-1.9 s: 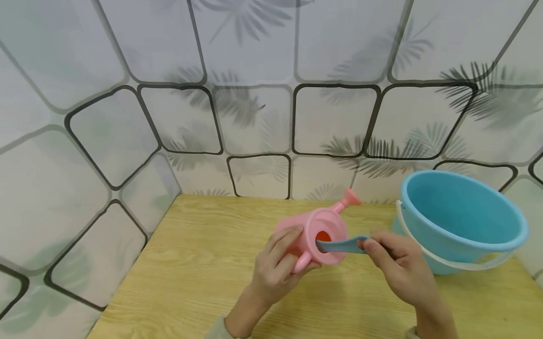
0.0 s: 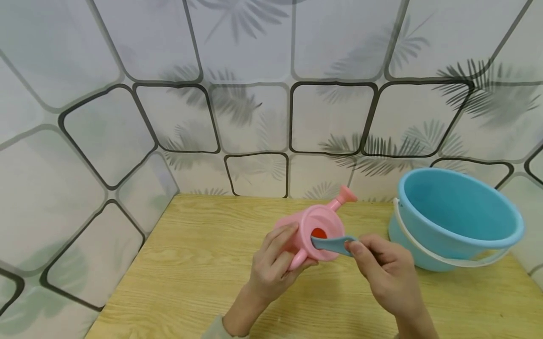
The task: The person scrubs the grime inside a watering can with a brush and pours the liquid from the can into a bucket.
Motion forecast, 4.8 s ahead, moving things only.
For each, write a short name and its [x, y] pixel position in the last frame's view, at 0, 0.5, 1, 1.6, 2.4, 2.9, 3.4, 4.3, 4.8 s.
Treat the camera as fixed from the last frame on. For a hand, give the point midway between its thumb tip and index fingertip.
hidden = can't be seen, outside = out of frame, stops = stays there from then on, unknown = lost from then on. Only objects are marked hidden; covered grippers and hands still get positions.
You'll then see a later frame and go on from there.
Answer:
pink watering can: [309, 228] [311, 229] [309, 229] [309, 227] [298, 224] [302, 227] [307, 232] [317, 226] [323, 232]
blue scrub brush: [322, 244] [322, 244] [322, 240] [320, 236] [312, 231] [317, 240] [321, 249] [328, 238] [324, 250]
left hand: [303, 263] [305, 264] [304, 264] [302, 262] [292, 256] [295, 261] [302, 266] [310, 252] [312, 263]
right hand: [351, 248] [340, 248] [347, 242] [338, 240] [326, 234] [319, 248] [331, 251] [350, 244] [338, 258]

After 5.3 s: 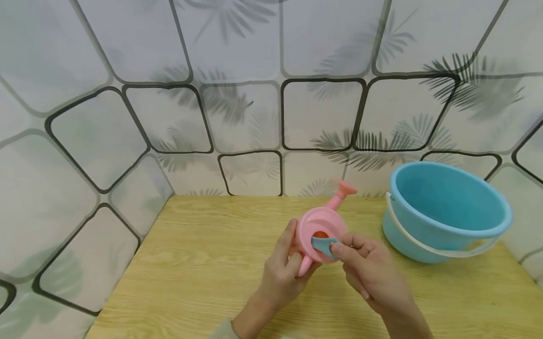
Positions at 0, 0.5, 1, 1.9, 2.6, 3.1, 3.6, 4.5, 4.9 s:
pink watering can: [320, 230] [319, 228] [322, 230] [324, 235] [330, 243] [325, 238] [324, 237] stops
left hand: [308, 258] [309, 258] [310, 258] [320, 256] [320, 269] [316, 265] [318, 260] [313, 258] [310, 259]

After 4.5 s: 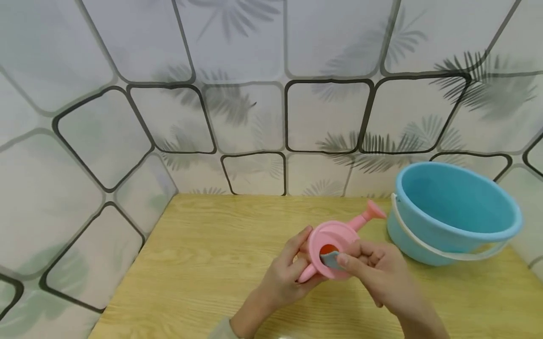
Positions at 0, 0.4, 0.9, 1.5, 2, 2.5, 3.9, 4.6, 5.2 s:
pink watering can: [331, 245] [328, 244] [327, 242] [324, 239] [318, 233] [324, 237] [325, 239] [322, 235] [322, 234]
blue scrub brush: [329, 259] [328, 259] [331, 252] [327, 250] [325, 249] [323, 247] [333, 247] stops
left hand: [322, 268] [318, 269] [312, 267] [309, 265] [308, 261] [312, 263] [316, 266] [312, 263] [313, 261]
right hand: [347, 262] [340, 262] [336, 252] [337, 249] [324, 244] [335, 246] [340, 251] [333, 246] [334, 251]

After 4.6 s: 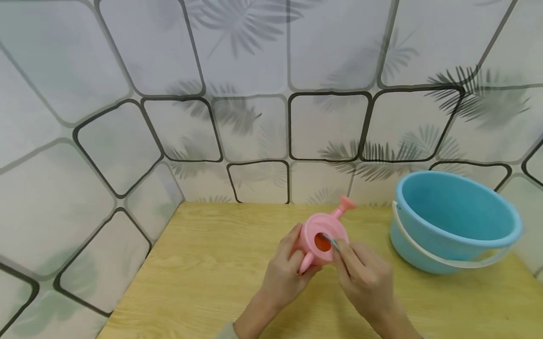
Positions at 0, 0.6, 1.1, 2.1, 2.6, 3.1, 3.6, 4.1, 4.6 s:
right hand: [331, 242] [331, 246] [332, 245] [333, 243] [331, 251] [335, 244] [346, 242] [337, 248] [335, 250]

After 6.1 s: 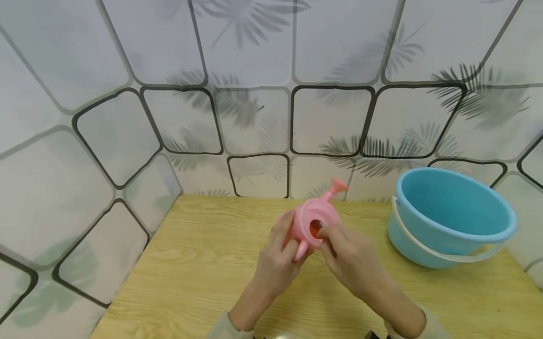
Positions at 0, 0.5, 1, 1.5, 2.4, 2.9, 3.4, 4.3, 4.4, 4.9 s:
blue scrub brush: hidden [326, 234] [327, 231] [326, 228] [323, 223] [321, 220] [332, 219] [344, 219] [345, 221] [343, 235]
right hand: [321, 236] [343, 229] [345, 227] unknown

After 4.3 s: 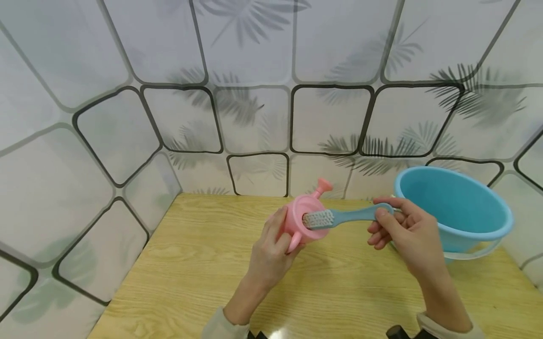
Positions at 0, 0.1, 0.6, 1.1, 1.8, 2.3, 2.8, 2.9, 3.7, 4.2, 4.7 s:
pink watering can: [303, 218] [303, 217] [304, 216] [301, 215] [297, 212] stops
blue scrub brush: [344, 217] [345, 218] [342, 232] [339, 241] [349, 231] [357, 222] [361, 226] [361, 227] [360, 234] stops
left hand: [297, 242] [296, 242] [296, 242] [293, 242] [289, 239] stops
right hand: [373, 207] [373, 213] [369, 240] [365, 262] [366, 257] [364, 246] [363, 243] [364, 243] [363, 248] [362, 255] [361, 259]

